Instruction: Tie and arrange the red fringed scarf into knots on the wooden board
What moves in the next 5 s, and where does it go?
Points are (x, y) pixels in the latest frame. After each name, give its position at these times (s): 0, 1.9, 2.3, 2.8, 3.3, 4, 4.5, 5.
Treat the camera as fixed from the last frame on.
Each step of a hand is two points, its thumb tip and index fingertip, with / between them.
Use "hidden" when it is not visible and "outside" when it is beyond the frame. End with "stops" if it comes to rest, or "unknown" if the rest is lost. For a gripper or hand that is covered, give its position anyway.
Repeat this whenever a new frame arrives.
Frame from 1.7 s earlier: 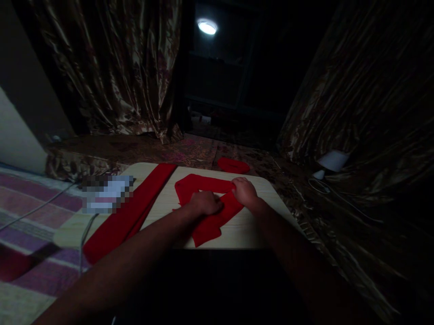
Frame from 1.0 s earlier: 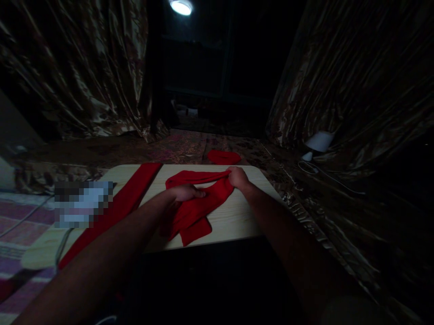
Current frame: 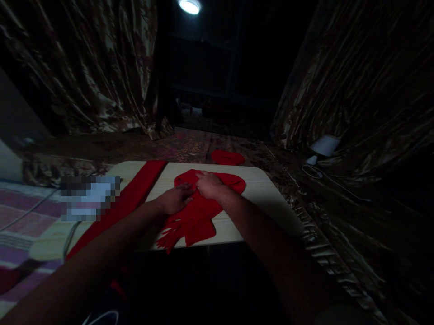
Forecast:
red fringed scarf: (202, 202) (212, 193) (204, 201) (201, 201) (197, 199) (199, 196) stops
left hand: (192, 198)/(196, 193) (213, 190)/(210, 193) (202, 202)/(196, 206) (194, 184)/(189, 173) (183, 179)/(177, 172) (195, 193)/(200, 185) (200, 188)/(197, 175) (199, 191)/(196, 178)
right hand: (199, 189)/(197, 188) (238, 176)/(237, 174) (240, 181)/(237, 173) (238, 182)/(235, 173) (235, 181)/(232, 173) (202, 203)/(201, 192) (238, 179)/(233, 175) (235, 184)/(226, 178)

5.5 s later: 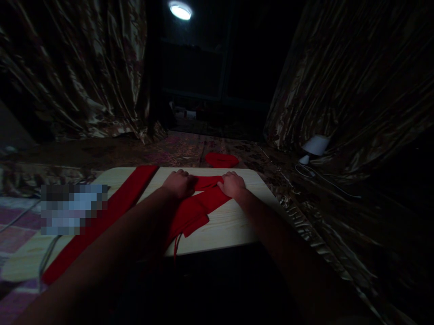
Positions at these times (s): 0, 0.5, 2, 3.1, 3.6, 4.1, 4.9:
red fringed scarf: (195, 202) (196, 203) (196, 192) (193, 196) (197, 196) (196, 196) (190, 194)
left hand: (193, 191)/(194, 179) (193, 184)/(196, 179) (183, 192)/(188, 190) (168, 216)/(169, 214) (182, 203)/(182, 200) unknown

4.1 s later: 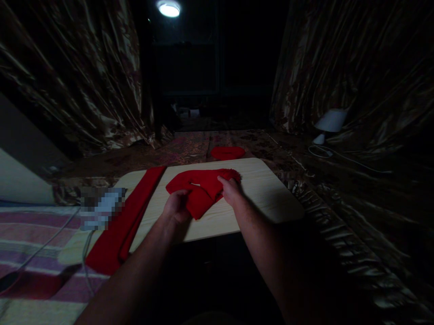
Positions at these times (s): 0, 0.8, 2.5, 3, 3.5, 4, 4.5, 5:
red fringed scarf: (201, 190) (193, 187) (195, 188) (195, 190) (192, 192) (190, 191) (194, 199) (199, 196)

